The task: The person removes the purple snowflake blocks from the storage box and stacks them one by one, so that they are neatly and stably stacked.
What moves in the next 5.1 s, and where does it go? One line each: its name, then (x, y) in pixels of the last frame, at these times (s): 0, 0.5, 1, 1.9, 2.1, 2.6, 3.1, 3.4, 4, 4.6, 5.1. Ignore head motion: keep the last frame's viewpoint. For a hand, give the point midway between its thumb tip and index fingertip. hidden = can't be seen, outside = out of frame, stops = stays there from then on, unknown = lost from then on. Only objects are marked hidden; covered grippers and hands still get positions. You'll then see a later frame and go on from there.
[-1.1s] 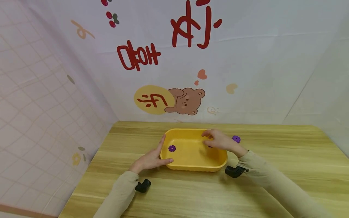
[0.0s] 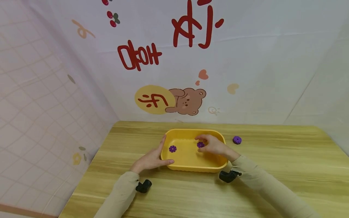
purple snowflake block: (201, 145) (197, 147) (196, 149) (192, 148) (196, 146) (211, 135) (226, 133) (231, 132) (238, 137) stops
right hand: (197, 146) (197, 151) (196, 152) (192, 151) (196, 148) (211, 137) (227, 135) (232, 134) (239, 137) stops

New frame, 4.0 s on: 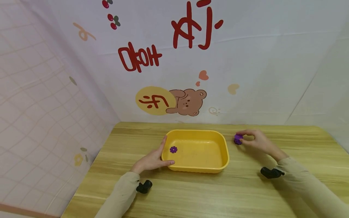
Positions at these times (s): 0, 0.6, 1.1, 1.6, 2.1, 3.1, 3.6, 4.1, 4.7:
right hand: (240, 138) (240, 140) (240, 140) (239, 134) (218, 133) (185, 141) (174, 150) (173, 150) (174, 153)

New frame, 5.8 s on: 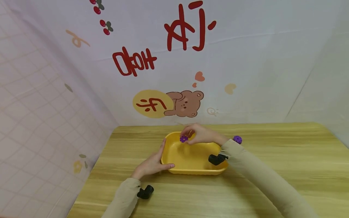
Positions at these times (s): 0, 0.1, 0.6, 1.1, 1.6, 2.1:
purple snowflake block: (184, 139) (186, 138) (201, 131) (223, 130) (236, 134) (237, 138)
right hand: (183, 141) (186, 140) (201, 133) (223, 131) (236, 137) (237, 139)

